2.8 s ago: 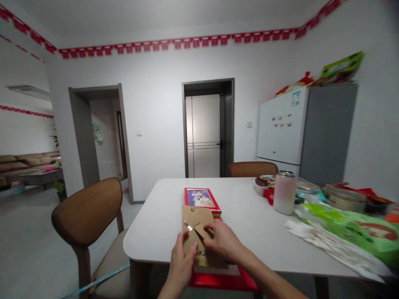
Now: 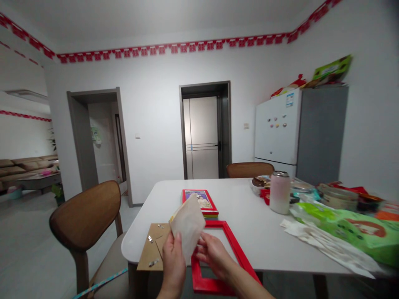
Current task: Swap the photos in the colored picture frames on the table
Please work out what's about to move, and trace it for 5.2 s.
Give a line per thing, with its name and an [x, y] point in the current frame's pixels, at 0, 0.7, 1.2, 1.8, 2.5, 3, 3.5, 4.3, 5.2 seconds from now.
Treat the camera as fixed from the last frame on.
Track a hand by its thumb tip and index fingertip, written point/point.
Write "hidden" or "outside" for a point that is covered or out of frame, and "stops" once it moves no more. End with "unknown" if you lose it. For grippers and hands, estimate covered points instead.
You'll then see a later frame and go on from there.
red picture frame: [219, 253] [219, 253] [219, 253] [219, 253] [215, 252] [215, 251] [212, 250] [211, 250] [208, 252]
brown backing board with stand: [156, 245] [156, 245] [162, 245] [198, 245] [212, 250] [214, 250] [212, 248] [206, 246] [200, 246]
photo of couple in red and black: [188, 226] [215, 248] [216, 249] [218, 232] hidden hidden hidden hidden hidden
left hand: [180, 231]/[181, 224] [206, 283]/[203, 253] [153, 277]/[155, 246] [196, 274]/[195, 252] outside/[212, 266] [215, 297]/[207, 260] [210, 292]/[206, 262] [209, 288]/[205, 263] [207, 297]/[204, 267]
right hand: [199, 230]/[194, 229] [225, 236]/[220, 236] [190, 240]/[190, 232] [215, 258]/[207, 246] [229, 249]/[223, 245] [229, 243]/[226, 246] [225, 240]/[221, 241] [215, 269]/[210, 276] [197, 248]/[196, 254]

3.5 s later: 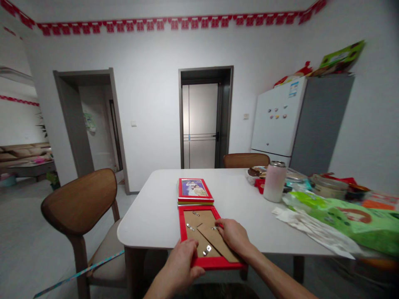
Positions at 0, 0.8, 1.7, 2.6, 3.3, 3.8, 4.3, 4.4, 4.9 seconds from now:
red picture frame: [207, 235] [206, 235] [202, 238] [207, 235] [256, 217] stops
brown backing board with stand: [207, 234] [203, 233] [198, 232] [204, 234] hidden hidden hidden hidden hidden
red picture frame: [194, 189] [194, 189] [194, 189] [194, 189] [194, 189] [194, 189] [193, 205] [191, 206] [203, 235]
purple wedding photo with cream back: [194, 189] [194, 189] [194, 189] [194, 189] [194, 189] [194, 189] [193, 203] [191, 205] hidden
left hand: [203, 273]/[200, 246] [203, 269]/[199, 247] [200, 278]/[198, 251] [213, 265]/[216, 245] [242, 235]/[240, 222] [207, 222]/[203, 213] [187, 210]/[188, 210] [186, 211]/[186, 208] [220, 254]/[222, 234]
right hand: [219, 226]/[216, 227] [209, 253]/[204, 258] [191, 234]/[191, 239] [227, 214]/[224, 212] [268, 209]/[263, 209] [224, 203]/[221, 197] [191, 223]/[188, 218] [190, 228]/[186, 221] [225, 215]/[217, 212]

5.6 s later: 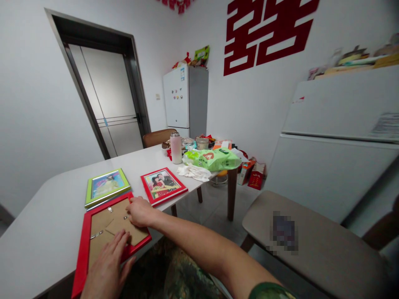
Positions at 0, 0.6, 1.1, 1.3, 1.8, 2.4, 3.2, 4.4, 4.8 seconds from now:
red picture frame: [112, 235] [94, 246] [81, 254] [77, 254] [61, 261] [46, 268] [66, 256] [3, 294] hidden
brown backing board with stand: [112, 232] [93, 245] [97, 244] [100, 242] [74, 253] [81, 244] [23, 286] hidden hidden
purple wedding photo with cream back: hidden hidden hidden hidden hidden hidden [117, 229] [78, 256] [75, 257]
left hand: [129, 254]/[128, 234] [108, 286]/[104, 260] [112, 286]/[101, 254] [111, 284]/[102, 256] [109, 278]/[103, 257] [106, 275]/[101, 248] outside outside/[20, 296] outside/[62, 267]
right hand: [131, 210]/[132, 206] [111, 224]/[109, 222] [104, 220]/[106, 224] [106, 216]/[107, 219] [115, 253]/[110, 257] [118, 230]/[114, 224] [136, 215]/[134, 210] [137, 216]/[138, 215] [115, 225]/[117, 215]

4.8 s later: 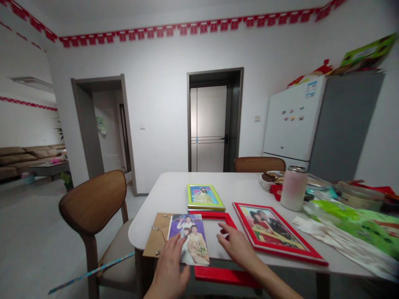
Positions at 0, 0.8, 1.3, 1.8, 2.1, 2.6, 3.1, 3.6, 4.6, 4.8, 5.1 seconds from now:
brown backing board with stand: [158, 234] [158, 234] [158, 234] [158, 234] [165, 237] [178, 228] [223, 241] [222, 241] [216, 240] stops
purple wedding photo with cream back: [188, 238] [209, 229] [219, 238] [217, 240] [216, 241] [221, 239] hidden hidden hidden hidden hidden
left hand: [182, 266]/[185, 240] [197, 232]/[193, 221] [206, 263]/[204, 240] [207, 267]/[204, 242] [166, 268]/[169, 234] [165, 253]/[169, 234] [215, 268]/[214, 250] [218, 268]/[212, 243] [220, 282]/[209, 248] stops
right hand: [220, 235]/[217, 225] [221, 225]/[215, 217] [226, 227]/[217, 225] [223, 226]/[227, 229] [210, 227]/[211, 222] [187, 244]/[183, 225] [235, 254]/[225, 243] [234, 253]/[226, 237] [230, 234]/[224, 230] [230, 236]/[223, 237] [229, 239]/[222, 235]

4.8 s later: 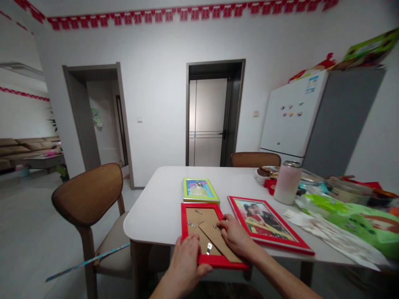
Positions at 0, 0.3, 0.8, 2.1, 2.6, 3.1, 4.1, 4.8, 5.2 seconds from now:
red picture frame: [209, 233] [208, 235] [207, 235] [206, 237] [221, 217] [267, 211] [262, 218] stops
brown backing board with stand: [209, 233] [208, 233] [206, 230] [206, 237] [214, 207] hidden hidden hidden hidden
lime green picture frame: [200, 189] [200, 189] [200, 189] [200, 189] [200, 189] [200, 189] [197, 202] [205, 229] [204, 236]
blue photo of woman in gown: [199, 189] [199, 189] [199, 189] [199, 189] [199, 189] [199, 189] [198, 200] hidden hidden
left hand: [212, 268]/[202, 239] [211, 270]/[201, 238] [212, 270]/[202, 241] [208, 282]/[199, 244] [222, 241]/[212, 221] [252, 225]/[247, 208] [189, 210]/[191, 210] [218, 259]/[221, 237] [227, 270]/[231, 251]
right hand: [223, 228]/[217, 228] [222, 231]/[215, 227] [212, 256]/[207, 261] [199, 207]/[200, 211] [221, 229]/[209, 225] [279, 209]/[274, 204] [193, 216]/[190, 212] [224, 225]/[213, 220] [224, 235]/[218, 231]

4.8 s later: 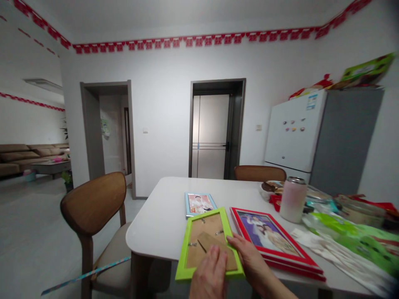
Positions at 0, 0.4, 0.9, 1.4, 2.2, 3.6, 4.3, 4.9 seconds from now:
lime green picture frame: [208, 243] [208, 251] [208, 251] [204, 247] [205, 248] [210, 263] [210, 247] [212, 239]
brown backing board with stand: [209, 242] [208, 249] [208, 248] [202, 243] [201, 243] [189, 228] [162, 237] [148, 235]
blue photo of woman in gown: hidden hidden hidden hidden hidden [219, 266] [219, 266] [185, 226]
left hand: [222, 276]/[225, 252] [232, 290]/[235, 269] [203, 294]/[202, 271] [203, 293]/[201, 271] [204, 294]/[200, 274] [180, 236]/[176, 222] [152, 236]/[153, 225] [187, 228]/[187, 215]
right hand: [227, 240]/[217, 235] [229, 252]/[222, 246] [222, 244]/[217, 241] [212, 269]/[203, 264] [192, 235]/[192, 238] [195, 232]/[193, 228] [226, 239]/[224, 226] [221, 223]/[223, 208]

